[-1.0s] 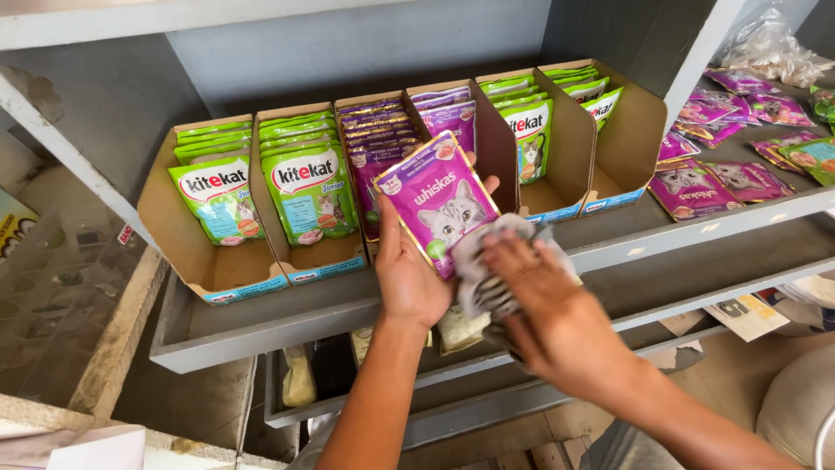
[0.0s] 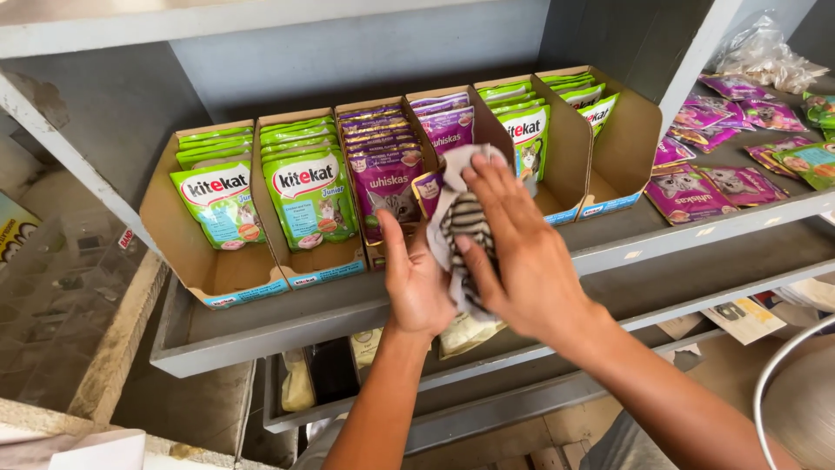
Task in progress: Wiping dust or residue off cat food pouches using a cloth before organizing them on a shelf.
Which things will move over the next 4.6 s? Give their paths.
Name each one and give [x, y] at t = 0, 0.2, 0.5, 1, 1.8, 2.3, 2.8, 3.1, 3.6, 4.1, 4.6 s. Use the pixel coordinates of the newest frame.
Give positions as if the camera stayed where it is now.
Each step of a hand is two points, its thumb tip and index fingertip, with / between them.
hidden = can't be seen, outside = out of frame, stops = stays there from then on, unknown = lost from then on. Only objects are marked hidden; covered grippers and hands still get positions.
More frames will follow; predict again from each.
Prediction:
purple Whiskas cat food pouch: [433, 196] [445, 193] [449, 200] [469, 187] [487, 216] [453, 208] [487, 182] [483, 179] [483, 183] [464, 197] [451, 203]
grey striped cloth: [467, 228] [467, 258] [480, 251] [461, 264] [557, 256] [489, 238] [472, 263] [479, 254] [481, 263] [488, 246] [491, 233]
left hand: [380, 218]/[456, 174] [378, 219]/[454, 188] [381, 220]/[467, 193] [390, 221]/[462, 205] [446, 204]/[474, 186] [400, 218]/[487, 188] [400, 223]/[475, 200] [411, 223]/[488, 217] [401, 228]/[479, 208] [396, 227]/[481, 201] [400, 222]/[487, 192]
right hand: [460, 256]/[463, 182] [465, 274]/[469, 202] [474, 271]/[472, 198] [454, 290]/[449, 221] [544, 238]/[543, 241] [475, 276]/[474, 200] [470, 298]/[461, 217] [481, 283]/[478, 196] [478, 303]/[474, 216] [481, 289]/[483, 204] [486, 269]/[480, 192]

